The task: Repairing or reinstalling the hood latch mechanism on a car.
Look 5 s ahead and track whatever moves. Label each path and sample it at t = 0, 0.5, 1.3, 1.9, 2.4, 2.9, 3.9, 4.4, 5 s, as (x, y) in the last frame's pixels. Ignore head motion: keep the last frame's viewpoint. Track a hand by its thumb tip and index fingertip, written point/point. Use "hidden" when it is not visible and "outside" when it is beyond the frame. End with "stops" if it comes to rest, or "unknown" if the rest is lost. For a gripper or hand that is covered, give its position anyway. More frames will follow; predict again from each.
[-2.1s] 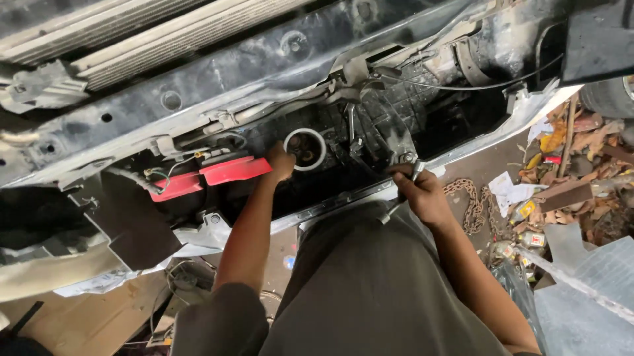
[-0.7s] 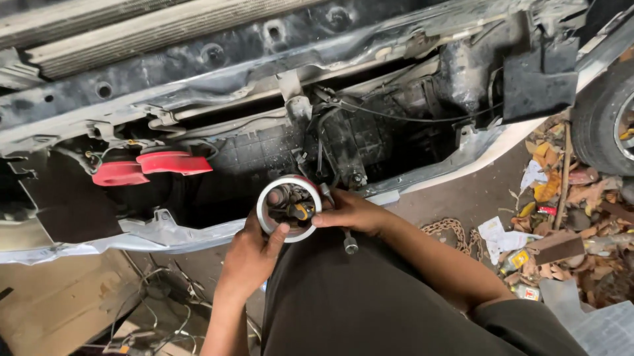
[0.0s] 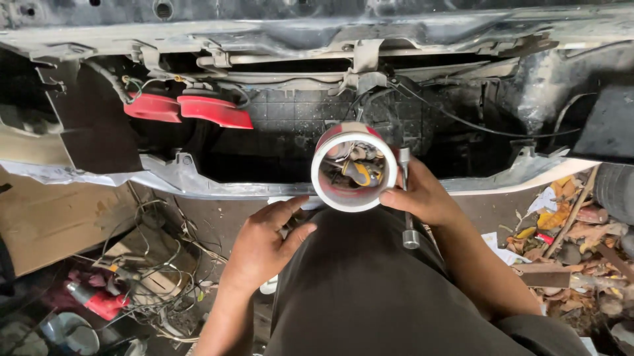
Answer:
red and white plastic jar of fasteners: (354, 169) (365, 164) (362, 161) (349, 160) (336, 170) (340, 173) (348, 157) (352, 164) (360, 163)
metal socket wrench: (407, 198) (419, 199) (414, 196) (399, 197) (384, 202) (386, 202) (394, 182) (409, 196) (413, 217)
stubby yellow and black screwdriver: (359, 173) (379, 162) (377, 160) hidden hidden (419, 237) (205, 227) (258, 194) (303, 197)
left hand: (312, 228)/(302, 197) (321, 228)/(322, 214) (348, 232)/(362, 212) (355, 192)/(357, 184) (346, 200)/(351, 187) (338, 197)/(353, 175) (283, 173)/(291, 145) (297, 179)/(308, 144) (313, 173)/(319, 151)
right hand: (383, 197)/(372, 153) (399, 198)/(383, 147) (390, 197)/(380, 147) (376, 193)/(376, 169) (362, 207)/(358, 167) (366, 206)/(358, 165) (373, 177)/(370, 173) (381, 197)/(371, 149) (390, 204)/(372, 149)

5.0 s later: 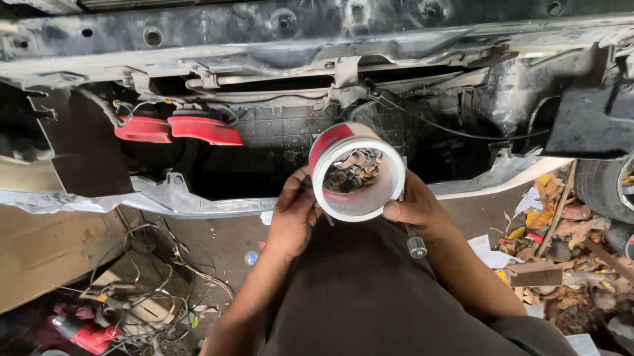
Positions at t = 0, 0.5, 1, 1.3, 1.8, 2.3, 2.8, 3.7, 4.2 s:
red and white plastic jar of fasteners: (357, 175) (334, 202) (325, 200) (327, 191) (332, 189) (341, 185) (338, 186) (347, 174) (344, 176)
metal socket wrench: (409, 222) (390, 225) (379, 215) (381, 209) (379, 207) (385, 207) (380, 209) (393, 198) (391, 200)
stubby yellow and black screwdriver: (316, 201) (339, 145) (347, 139) (347, 139) (347, 139) (347, 139) (347, 139) hidden hidden
small metal bolt: hidden hidden hidden hidden hidden hidden hidden (308, 182) (333, 189)
left hand: (312, 187)/(316, 167) (314, 183)/(315, 155) (309, 180)/(317, 145) (270, 175)/(263, 175) (317, 182)/(312, 177) (335, 179)/(325, 174) (333, 178)/(323, 177) (298, 184)/(305, 165) (331, 193)/(334, 185)
right hand: (388, 210)/(366, 163) (377, 217)/(355, 210) (364, 218)/(346, 180) (363, 212)/(350, 175) (363, 206)/(359, 200) (368, 204)/(357, 185) (360, 205)/(355, 171) (377, 193)/(365, 183) (376, 195)/(362, 179)

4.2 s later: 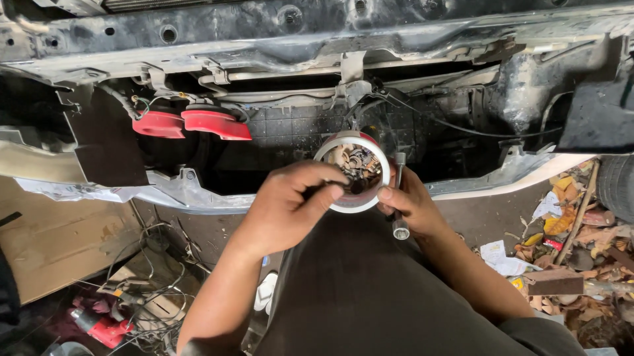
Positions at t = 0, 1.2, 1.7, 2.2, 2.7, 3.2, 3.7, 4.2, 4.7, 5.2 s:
red and white plastic jar of fasteners: (352, 173) (354, 172) (353, 173) (353, 180) (353, 181) (345, 176) (351, 178) (351, 178) (352, 183) (344, 184)
left hand: (337, 189)/(341, 181) (341, 191)/(340, 184) (326, 188)/(329, 176) (305, 178)/(308, 168) (315, 196)/(311, 184) (347, 206)/(352, 198) (309, 198)/(323, 165) (324, 191)/(323, 176) (317, 190)/(316, 175) (346, 234)/(310, 191)
right hand: (383, 191)/(369, 176) (385, 191)/(372, 175) (389, 194)/(373, 175) (386, 206)/(369, 166) (387, 205)/(371, 166) (377, 198)/(366, 175) (385, 194)/(368, 177) (387, 195)/(373, 191) (384, 203)/(363, 176) (373, 207)/(373, 163)

